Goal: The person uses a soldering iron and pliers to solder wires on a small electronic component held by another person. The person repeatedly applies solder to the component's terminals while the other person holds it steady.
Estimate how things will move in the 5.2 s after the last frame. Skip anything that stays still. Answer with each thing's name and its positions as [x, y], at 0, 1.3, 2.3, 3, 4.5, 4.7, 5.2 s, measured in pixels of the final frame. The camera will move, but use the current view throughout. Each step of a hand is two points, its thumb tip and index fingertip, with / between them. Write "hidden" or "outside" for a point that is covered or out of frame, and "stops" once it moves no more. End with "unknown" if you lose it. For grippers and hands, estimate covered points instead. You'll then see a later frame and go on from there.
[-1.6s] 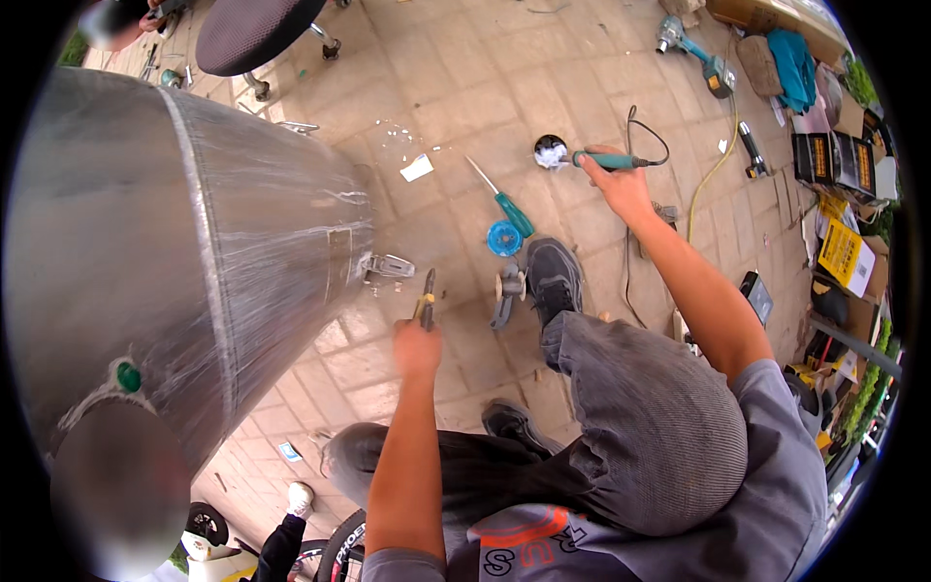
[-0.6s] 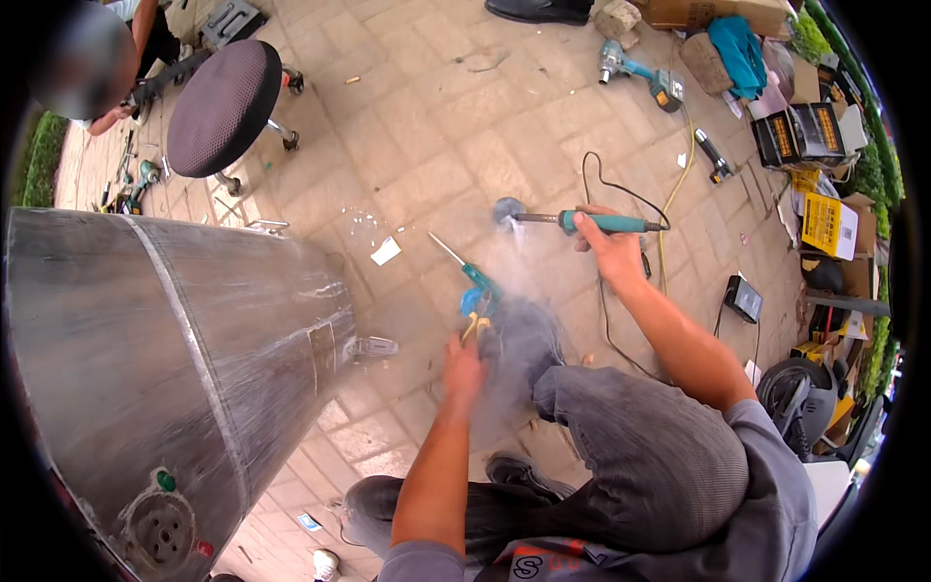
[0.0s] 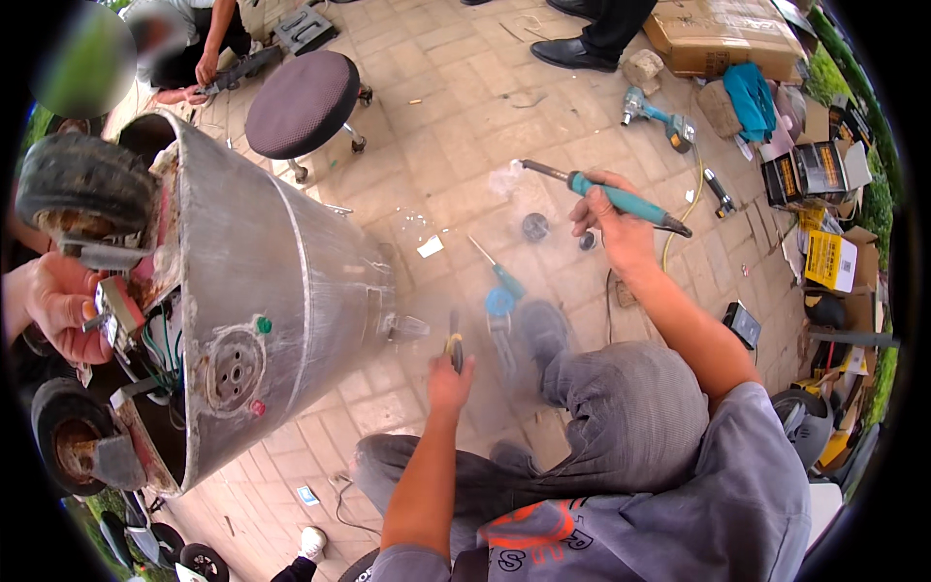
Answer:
teal-handled soldering iron: [599, 189] [554, 356] outside [147, 392] [85, 373] [85, 371] [80, 377]
yellow-and-black-handled pliers: [455, 345] [453, 369] stops
spool of solder wire: [499, 327] outside [200, 568] [150, 494] [132, 462] stops
left hand: [474, 364]/[451, 360] [322, 538]/[289, 411] [246, 556]/[197, 519] [195, 468]/[164, 450] [186, 435]/[156, 427] stops
right hand: [590, 191]/[583, 181] [463, 466]/[465, 310] unknown

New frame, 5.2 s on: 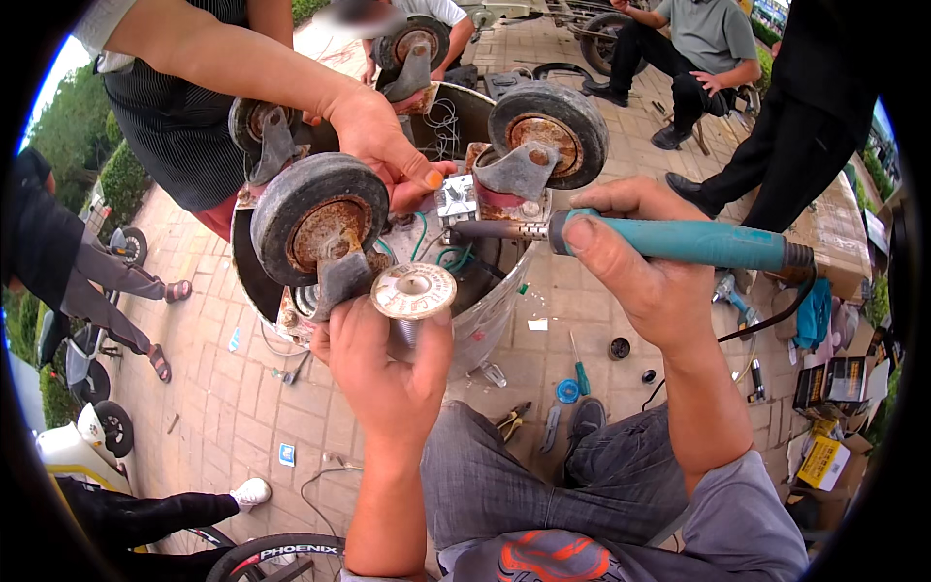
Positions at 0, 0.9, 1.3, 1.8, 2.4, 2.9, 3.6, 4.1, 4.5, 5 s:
teal-handled soldering iron: [618, 236] [615, 237] [613, 237] [613, 238] [617, 237] [618, 238] [619, 237] [619, 238] [618, 237] [784, 199]
spool of solder wire: [413, 295] [402, 298] [399, 294] [395, 285] [408, 276] [416, 272] [427, 267] [431, 265] [429, 263] [556, 403]

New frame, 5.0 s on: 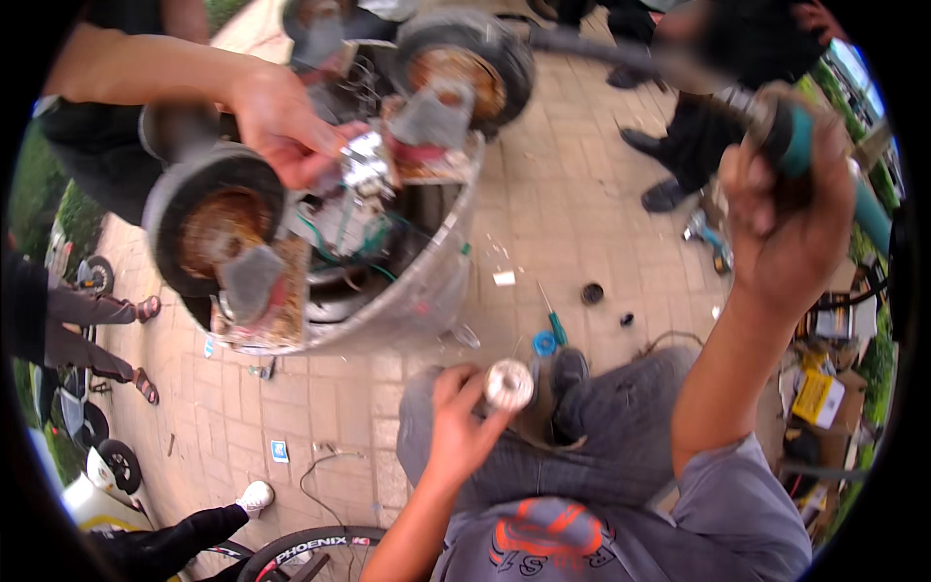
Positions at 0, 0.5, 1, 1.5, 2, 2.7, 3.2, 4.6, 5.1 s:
teal-handled soldering iron: [771, 124] [727, 202] [730, 246] [752, 195] [752, 196] [754, 204] [755, 209] [759, 219] [759, 217]
yellow-and-black-handled pliers: [489, 380] [489, 380] [500, 367] [372, 488] [301, 312] [327, 295] [336, 288] [337, 277] [337, 279]
spool of solder wire: [508, 386] [529, 399] [533, 422] stops
left hand: [510, 403]/[496, 373] [517, 404]/[505, 383] [503, 389]/[487, 380] [377, 504]/[356, 466] [254, 387]/[239, 335] [277, 351]/[254, 319] [279, 345]/[250, 308] [282, 302]/[240, 272] [261, 314]/[232, 282]
right hand: [834, 127]/[769, 95] [771, 197]/[725, 185] [767, 244]/[738, 224] [786, 200]/[758, 186] [788, 201]/[751, 177] unknown

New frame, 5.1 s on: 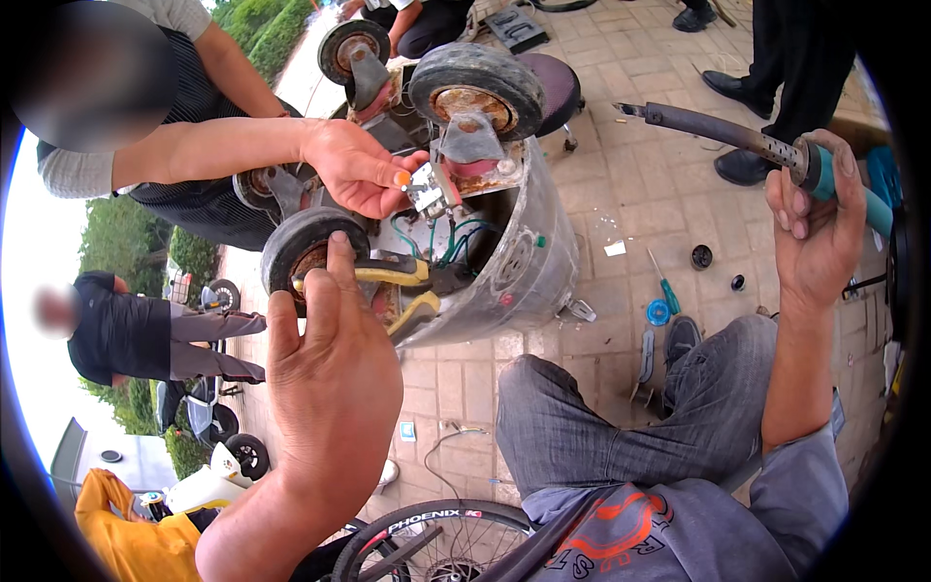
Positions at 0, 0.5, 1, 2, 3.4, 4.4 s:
teal-handled soldering iron: [812, 166] [807, 165] [808, 163] [751, 199] [610, 285] [611, 293]
yellow-and-black-handled pliers: [417, 285] [418, 281] [397, 290] [409, 293] stops
left hand: [361, 319]/[337, 298] [364, 312]/[340, 289] [348, 336]/[335, 334] [388, 362]/[372, 342] stops
right hand: [845, 155]/[803, 129] [842, 148]/[799, 132] [843, 151]/[801, 128] [784, 187]/[750, 159] [593, 309]/[593, 237] [601, 319]/[613, 249]

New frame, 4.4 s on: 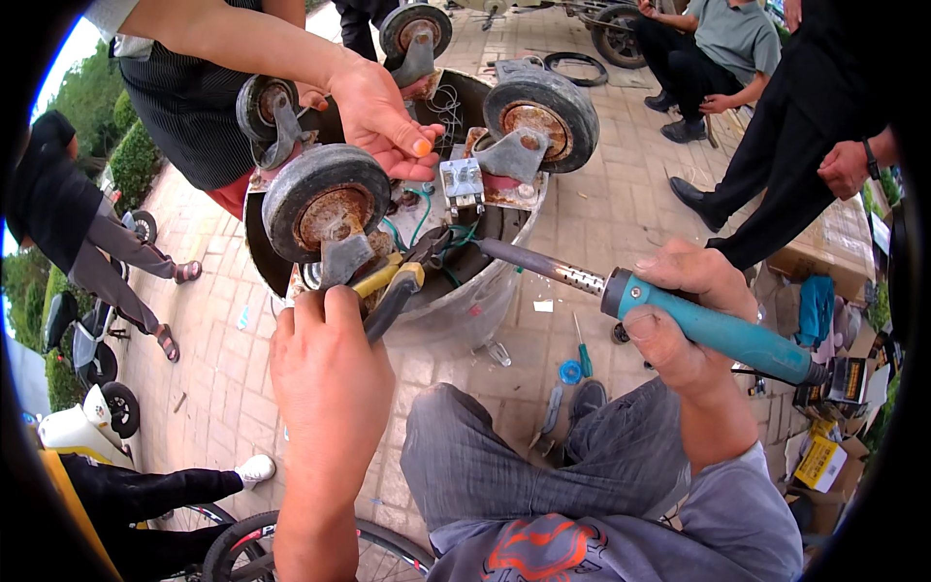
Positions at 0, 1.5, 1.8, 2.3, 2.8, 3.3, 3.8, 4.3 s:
teal-handled soldering iron: [640, 300] [656, 292] [653, 288] [648, 293] [640, 293] [621, 291] [631, 279] [633, 280]
left hand: [354, 337]/[345, 308] [362, 322]/[359, 309] [361, 322]/[358, 312] [359, 324]/[357, 310] [356, 330]/[354, 312] [353, 325]/[349, 308] [367, 326]/[355, 303] [371, 327]/[357, 298]
right hand: [624, 321]/[652, 266] [650, 311]/[664, 264] [647, 313]/[661, 269] [635, 319]/[658, 266] [621, 317]/[646, 266] [602, 309]/[623, 268] [607, 297]/[630, 256] [614, 301]/[638, 255]

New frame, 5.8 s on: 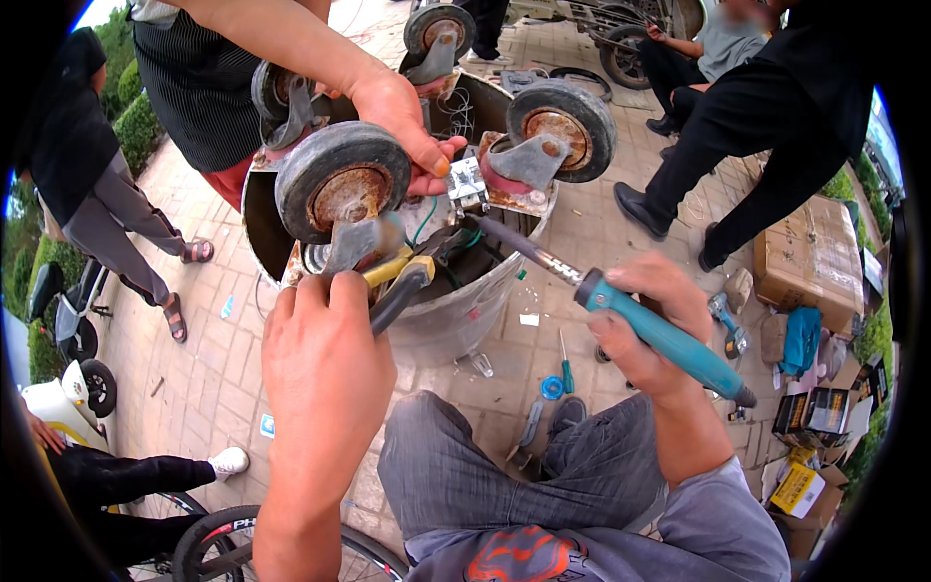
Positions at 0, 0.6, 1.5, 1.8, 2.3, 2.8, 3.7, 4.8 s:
teal-handled soldering iron: [611, 298] [631, 256] [611, 271] [607, 258] [608, 242] [608, 236] [607, 236] [599, 245]
yellow-and-black-handled pliers: [406, 269] [412, 260] [414, 259] [416, 256] [417, 258] [419, 257] [419, 254] [420, 249]
left hand: [359, 328]/[351, 303] [359, 315]/[353, 296] [363, 320]/[358, 298] [365, 315]/[360, 296] [364, 316]/[359, 297] [366, 311]/[360, 294] [365, 306]/[361, 297] [365, 302]/[358, 292]
right hand: [584, 319]/[612, 276] [640, 245]/[625, 231] [599, 290]/[614, 253] [596, 266]/[608, 236] [609, 229]/[602, 224] [615, 218]/[605, 219] [607, 221]/[600, 219] [594, 237]/[598, 228]

